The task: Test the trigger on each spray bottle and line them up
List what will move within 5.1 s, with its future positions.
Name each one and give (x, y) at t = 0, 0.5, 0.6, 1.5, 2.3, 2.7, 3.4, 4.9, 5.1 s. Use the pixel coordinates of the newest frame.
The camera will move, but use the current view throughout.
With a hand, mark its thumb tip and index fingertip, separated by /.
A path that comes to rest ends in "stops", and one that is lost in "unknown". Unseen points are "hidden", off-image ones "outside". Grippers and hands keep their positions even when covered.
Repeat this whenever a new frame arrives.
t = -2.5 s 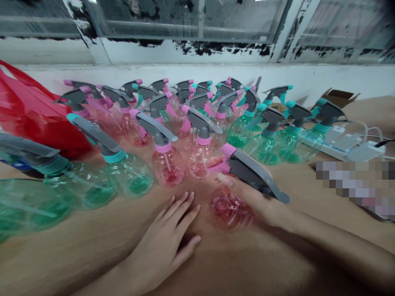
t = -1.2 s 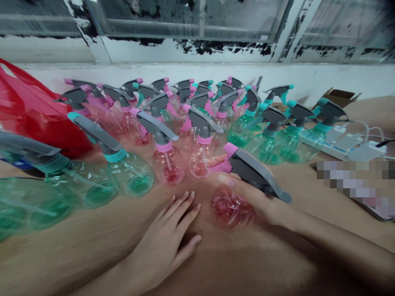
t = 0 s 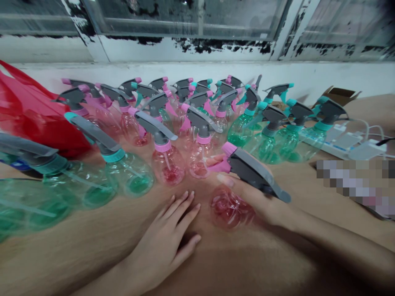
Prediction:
pink spray bottle: (236, 197) (236, 197) (237, 196) (237, 199) (238, 194) (240, 161) (235, 146) stops
green spray bottle: (265, 141) (265, 141) (265, 141) (265, 141) (265, 141) (265, 141) (265, 141) (258, 230) (234, 274)
left hand: (197, 234)/(201, 207) (197, 234)/(200, 207) (197, 234)/(200, 207) (198, 235)/(201, 207) (197, 233)/(198, 206) (205, 234)/(207, 208) (244, 220)/(246, 198) (240, 249)/(237, 197) (224, 285)/(229, 222)
right hand: (219, 180)/(210, 166) (217, 176)/(221, 177) (218, 175)/(225, 178) (219, 195)/(218, 158) (234, 211)/(241, 177) (235, 164)/(242, 150) (238, 150)/(244, 136) (252, 248)/(256, 206) outside/(205, 202)

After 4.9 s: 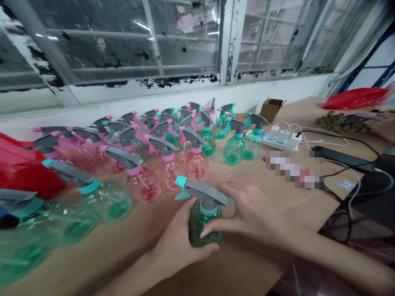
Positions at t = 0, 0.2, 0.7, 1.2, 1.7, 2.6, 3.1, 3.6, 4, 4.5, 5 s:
green spray bottle: (206, 219) (178, 249) (157, 246) (153, 227) (156, 221) (158, 219) (160, 218) (158, 218) (161, 216) (161, 217) (158, 217)
left hand: (210, 243)/(204, 201) (197, 275)/(196, 222) (178, 274)/(170, 221) (174, 259)/(169, 221) (174, 258)/(170, 221) stops
right hand: (202, 233)/(211, 203) (169, 270)/(164, 207) (155, 232)/(139, 231) (153, 205)/(163, 206) (156, 204)/(160, 197) (156, 206)/(158, 196) (157, 207)/(156, 194) (156, 204)/(161, 199) (159, 203)/(157, 194) stops

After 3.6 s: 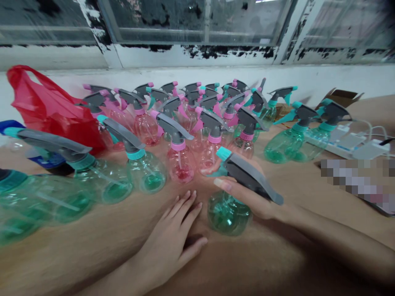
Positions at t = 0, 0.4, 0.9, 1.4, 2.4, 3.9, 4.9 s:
right hand: (215, 184)/(216, 180) (215, 184)/(211, 173) (214, 184)/(210, 172) (216, 186)/(215, 174) (216, 184)/(211, 174) (218, 185)/(216, 175) (216, 185)/(212, 170)

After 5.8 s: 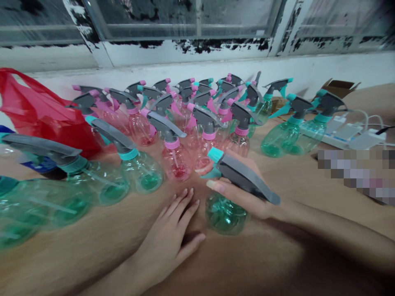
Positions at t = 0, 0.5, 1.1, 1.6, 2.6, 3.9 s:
green spray bottle: (228, 203) (228, 203) (228, 204) (253, 192) (286, 177) (264, 136)
left hand: (201, 235)/(199, 202) (200, 234)/(199, 202) (200, 234)/(199, 202) (201, 235)/(199, 202) (235, 219)/(237, 199) (282, 172)/(287, 164)
right hand: (210, 187)/(213, 178) (209, 187)/(213, 178) (206, 195)/(211, 179) unknown

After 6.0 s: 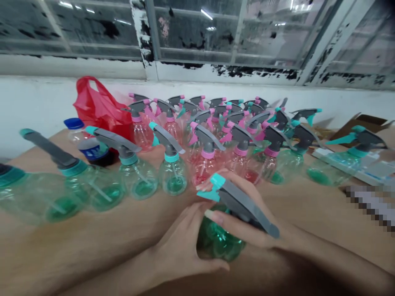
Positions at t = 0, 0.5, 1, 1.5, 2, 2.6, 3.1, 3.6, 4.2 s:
green spray bottle: (223, 227) (252, 198) (256, 201) (260, 200) stops
right hand: (212, 216)/(212, 200) (241, 188)/(242, 176) (243, 189)/(246, 179) (242, 189)/(245, 177) (244, 190)/(248, 181) (242, 189)/(247, 179) (240, 187)/(253, 184) (242, 189)/(246, 178) (241, 191)/(244, 177)

